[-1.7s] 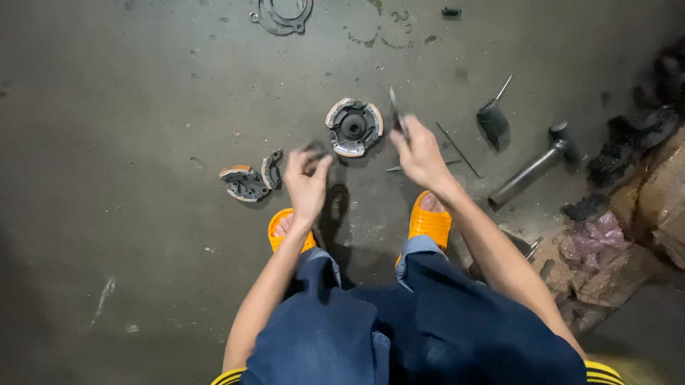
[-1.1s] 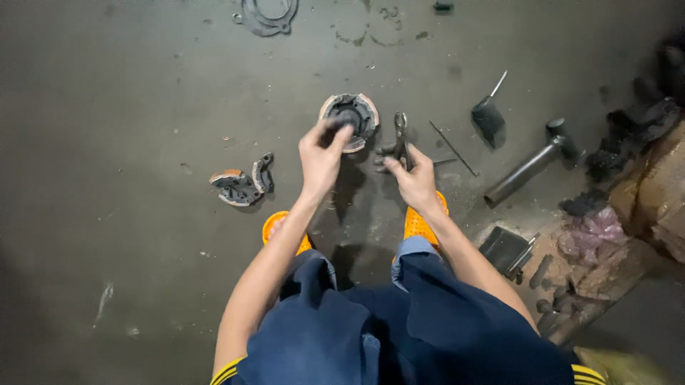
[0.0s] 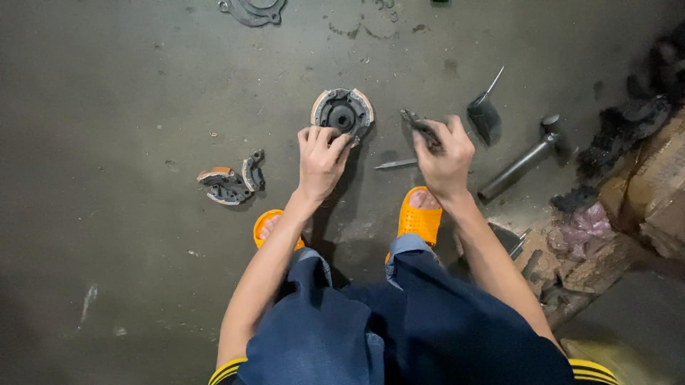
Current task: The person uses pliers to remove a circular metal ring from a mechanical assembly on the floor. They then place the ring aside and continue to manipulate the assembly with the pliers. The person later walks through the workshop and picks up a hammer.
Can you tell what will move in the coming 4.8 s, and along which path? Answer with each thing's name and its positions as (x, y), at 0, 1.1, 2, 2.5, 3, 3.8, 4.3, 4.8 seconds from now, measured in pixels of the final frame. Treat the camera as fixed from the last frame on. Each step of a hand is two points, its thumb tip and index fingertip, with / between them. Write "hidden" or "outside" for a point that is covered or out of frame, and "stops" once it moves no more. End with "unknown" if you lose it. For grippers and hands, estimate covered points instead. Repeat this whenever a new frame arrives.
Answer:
round three-shoe clutch assembly: (342, 117) (343, 113) (341, 102) stops
metal pliers: (422, 128) (374, 132) (470, 25) (403, 136) (416, 146) (350, 157) (353, 160) (356, 158)
small dark spring: (440, 1) (440, 1) (440, 1) (365, 111) (325, 119) (324, 120) (329, 128) (333, 128)
left hand: (348, 140)/(347, 138) (355, 130)/(354, 128) (324, 103)/(316, 78) (368, 122)/(372, 120) (319, 126)/(319, 112) (328, 125)/(325, 120) (329, 135)/(333, 130) (330, 139)/(337, 131)
right hand: (416, 132)/(418, 125) (358, 123)/(360, 119) (447, 25)/(457, 16) (376, 133)/(384, 134) (417, 160)/(422, 151) (353, 166)/(358, 185) stops

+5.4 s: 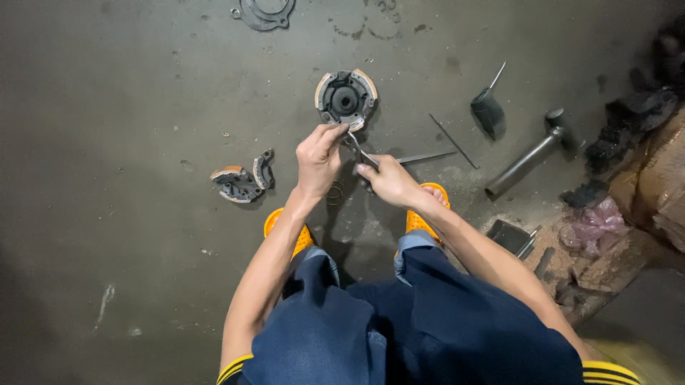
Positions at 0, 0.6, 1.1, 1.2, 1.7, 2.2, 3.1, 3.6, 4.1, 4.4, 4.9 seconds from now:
metal pliers: (365, 158) (367, 153) (364, 159) (363, 158) (365, 160) (366, 159) (366, 157) (383, 144) (421, 119) (419, 107) (394, 117)
small dark spring: (344, 129) (318, 124) (327, 123) (331, 124) (337, 131) (341, 135) (346, 131) (359, 161) (354, 128) hidden hidden
left hand: (335, 134)/(348, 128) (308, 131)/(316, 119) (328, 129)/(324, 117) (323, 124)/(325, 114) (339, 140)/(339, 134) (336, 141)/(345, 133) (338, 136)/(349, 130) (362, 167)/(357, 163) (353, 129)/(354, 126) (355, 113)/(352, 114) (359, 114)/(355, 112)
right hand: (360, 165)/(363, 181) (367, 159)/(373, 176) (366, 171)/(375, 188) (366, 168)/(373, 188) (365, 164)/(371, 185) (365, 168)/(373, 186) (364, 165)/(366, 179) (366, 159)/(366, 151) (421, 126)/(424, 113) (413, 95)/(412, 89) (370, 94)/(368, 95)

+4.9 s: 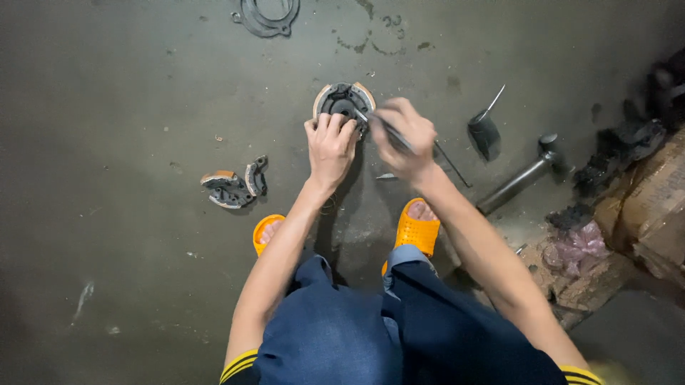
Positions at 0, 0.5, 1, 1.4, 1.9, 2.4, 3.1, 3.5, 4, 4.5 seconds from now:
round three-shoe clutch assembly: (344, 109) (343, 109) (351, 112) (352, 115) (369, 153) (389, 183) stops
metal pliers: (392, 132) (378, 120) (448, 78) stops
thin metal hook rod: (453, 166) (453, 166) (449, 157) (447, 151) (442, 177) (418, 192) (394, 206) (387, 216) (388, 207) (379, 206)
left hand: (357, 129)/(354, 126) (358, 128)/(354, 124) (350, 147)/(320, 86) (349, 145)/(344, 86) (363, 182)/(362, 128) (351, 175)/(351, 148) (370, 198)/(371, 168) (369, 195)/(370, 168) stops
right hand: (371, 117)/(368, 117) (359, 111)/(360, 116) (415, 158)/(420, 146) (449, 162)/(457, 159) (443, 181)/(449, 176) (424, 194)/(428, 193) (394, 217)/(398, 213) (382, 217)/(385, 216) (388, 208)/(388, 207) (378, 207)/(372, 213)

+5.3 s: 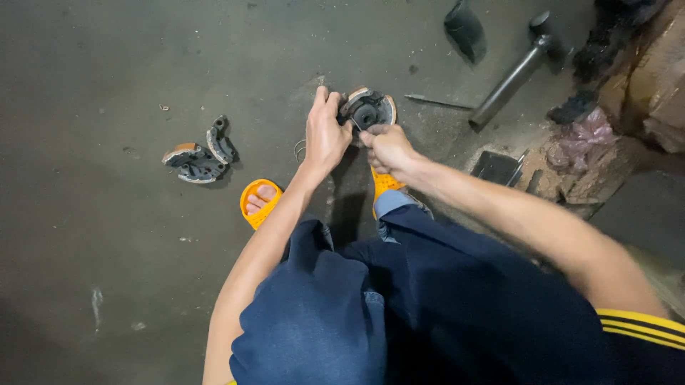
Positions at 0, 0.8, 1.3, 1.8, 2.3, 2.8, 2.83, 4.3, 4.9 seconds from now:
thin metal hook rod: (361, 132) hidden hidden (368, 139) (373, 133) (366, 139) (366, 138) hidden (391, 119)
left hand: (347, 126)/(342, 106) (362, 149)/(368, 92) (351, 151)/(337, 124) (348, 131)/(340, 95) (351, 134)/(345, 95) (351, 133)/(344, 97) (351, 133)/(344, 97) (351, 130)/(339, 115) (354, 157)/(334, 124)
right hand: (363, 133)/(363, 133) (448, 108)/(450, 97) (383, 118)/(392, 123) (376, 142)/(371, 142) (378, 138)/(380, 141) (372, 148)/(370, 148) (373, 146)/(372, 147) (377, 105)/(380, 105) (398, 120)/(403, 122)

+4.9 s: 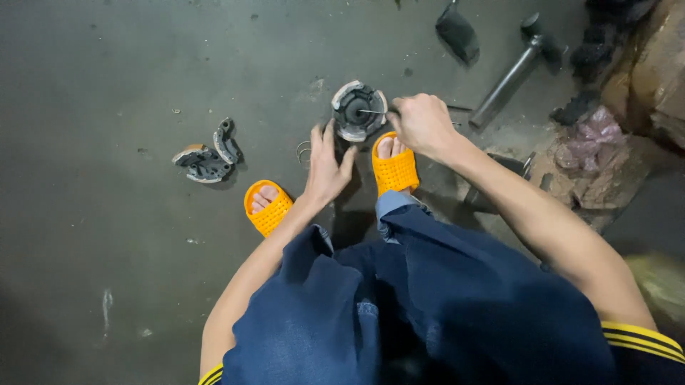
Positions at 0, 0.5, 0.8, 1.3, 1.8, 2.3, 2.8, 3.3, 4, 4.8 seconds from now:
round three-shoe clutch assembly: (359, 110) (360, 115) (358, 122) (356, 132) (361, 127) (362, 120) (364, 120) (363, 118) (356, 113) (324, 49)
thin metal hook rod: (387, 113) (390, 98) (392, 89) (395, 74) (385, 95) (375, 115) (363, 135) (352, 131) (380, 103) (418, 66)
left hand: (353, 152)/(332, 120) (349, 129)/(336, 97) (352, 138)/(338, 104) (352, 135)/(339, 104) (351, 131)/(340, 111) (353, 135)/(338, 101) (352, 134)/(340, 108) (349, 132)/(340, 110) (341, 112)/(334, 98) (285, 60)/(274, 42)
right hand: (395, 113)/(400, 116) (382, 105)/(391, 112) (366, 117)/(376, 120) (354, 114)/(363, 118) (338, 101)/(342, 96) (388, 118)/(393, 121) (370, 141)/(372, 143) (360, 146)/(359, 147) (404, 73)/(410, 73) outside

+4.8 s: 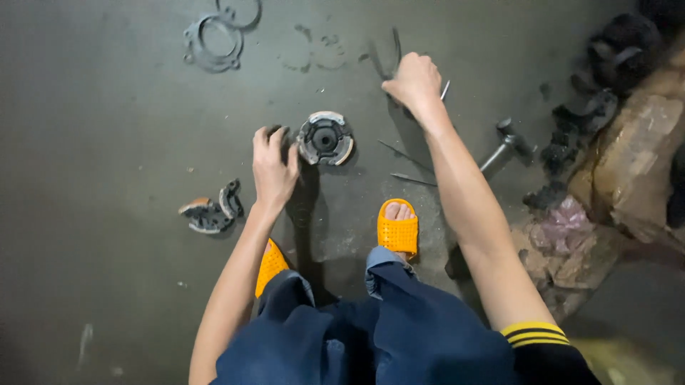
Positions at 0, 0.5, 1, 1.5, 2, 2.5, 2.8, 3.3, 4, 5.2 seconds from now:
round three-shoe clutch assembly: (325, 139) (324, 142) (323, 142) (327, 143) (319, 136) (325, 137) (317, 139) (319, 139) (304, 148) (282, 123)
metal pliers: (390, 64) (362, 149) (323, 163) (346, 152) (323, 159) (329, 156) (332, 149) (326, 149) (395, 116) (361, 57)
left hand: (292, 145)/(284, 130) (338, 165)/(308, 119) (337, 162)/(308, 119) (330, 171)/(329, 120) (342, 154)/(303, 111) (326, 153)/(334, 127) (330, 155)/(297, 117) (338, 166)/(302, 118) (330, 177)/(281, 119) (230, 128)/(214, 113)
right hand: (390, 86)/(406, 79) (369, 142)/(361, 128) (343, 142)/(333, 144) (362, 130)/(349, 135) (351, 147)/(340, 144) (346, 139)/(337, 132) (357, 129)/(346, 136) (334, 136)/(331, 141) (388, 110)/(415, 120) (213, 27)/(205, 6)

